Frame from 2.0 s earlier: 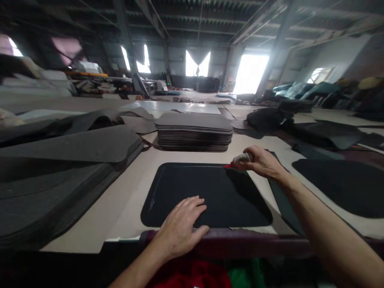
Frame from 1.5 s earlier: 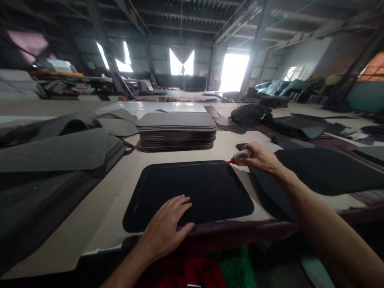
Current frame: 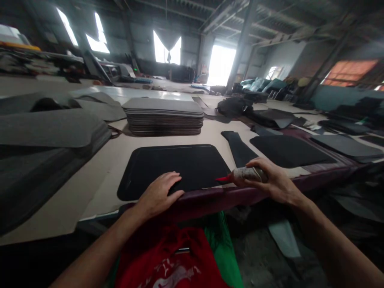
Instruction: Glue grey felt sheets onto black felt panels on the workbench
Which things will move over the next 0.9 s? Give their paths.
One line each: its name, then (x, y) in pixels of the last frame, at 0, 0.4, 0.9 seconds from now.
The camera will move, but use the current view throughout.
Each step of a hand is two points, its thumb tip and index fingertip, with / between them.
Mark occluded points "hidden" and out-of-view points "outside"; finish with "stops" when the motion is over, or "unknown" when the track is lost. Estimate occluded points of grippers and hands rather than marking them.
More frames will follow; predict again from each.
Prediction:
glue bottle with red nozzle: (245, 175) (224, 174) (178, 174)
left hand: (182, 191)/(181, 179) (150, 205)/(153, 201) (146, 209)/(151, 203)
right hand: (243, 180)/(246, 171) (226, 178)/(226, 168) (179, 178)/(180, 169)

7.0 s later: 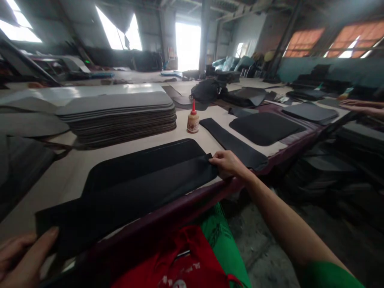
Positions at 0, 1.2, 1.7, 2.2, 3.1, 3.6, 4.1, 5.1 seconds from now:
long black felt strip: (141, 196) (134, 195) (141, 196) (153, 195) (167, 189) (166, 190) (160, 192) (153, 197)

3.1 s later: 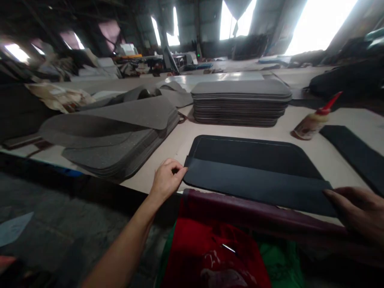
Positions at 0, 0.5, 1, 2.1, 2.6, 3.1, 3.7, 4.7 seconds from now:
glue bottle with red nozzle: (312, 124) (312, 124) (312, 124) (312, 124) (294, 132) (271, 143) (221, 164) (205, 163)
left hand: (184, 168)/(183, 173) (185, 171)/(183, 174) (199, 169)/(198, 163) (185, 189)/(189, 172) unknown

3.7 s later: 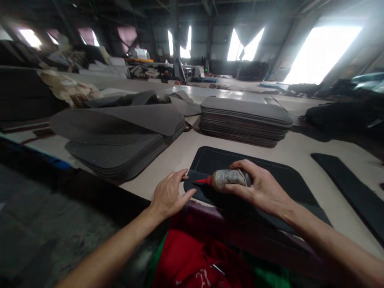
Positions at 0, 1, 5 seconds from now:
glue bottle with red nozzle: (228, 179) (212, 176) (304, 148)
right hand: (228, 184)/(230, 172) (214, 181)/(215, 172) unknown

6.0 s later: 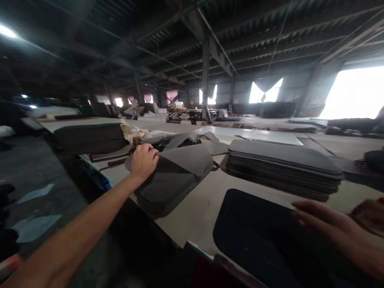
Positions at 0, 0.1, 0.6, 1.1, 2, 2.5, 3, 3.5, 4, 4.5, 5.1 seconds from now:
grey speckled felt sheet: (177, 158) (178, 157) (178, 171) (197, 182) (257, 192) (294, 227) (295, 249) (296, 250) (309, 259) (311, 259) (303, 254)
left hand: (158, 155)/(158, 154) (158, 151)/(159, 151) (159, 170)/(159, 171) (157, 170)/(151, 167) (200, 169)/(194, 151) (235, 211)/(225, 186) (238, 217)/(223, 190) (235, 216)/(222, 192) (231, 207)/(222, 190) (225, 211)/(221, 197) (221, 207)/(216, 189)
right hand: (301, 214)/(298, 208) (260, 197)/(258, 194) (212, 179)/(216, 176) (243, 172)/(241, 166) (345, 191)/(342, 178) outside outside outside outside outside outside

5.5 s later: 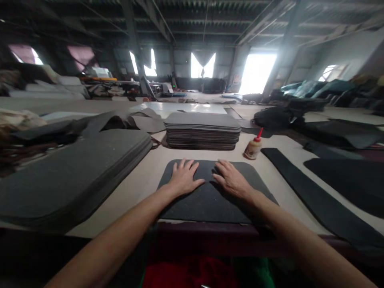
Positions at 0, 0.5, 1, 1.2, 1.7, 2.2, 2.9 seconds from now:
grey speckled felt sheet: (213, 192) (213, 192) (213, 192) (212, 200) (216, 193) (207, 72) (199, 115)
left hand: (202, 178)/(198, 165) (198, 178)/(188, 165) (187, 197)/(185, 177) (174, 254)/(183, 202) (138, 210)/(162, 201) (156, 84)/(158, 91) (166, 122)/(170, 120)
right hand: (214, 176)/(216, 166) (233, 175)/(242, 167) (253, 197)/(253, 180) (260, 256)/(247, 204) (293, 214)/(272, 196) (253, 83)/(255, 89) (232, 126)/(224, 124)

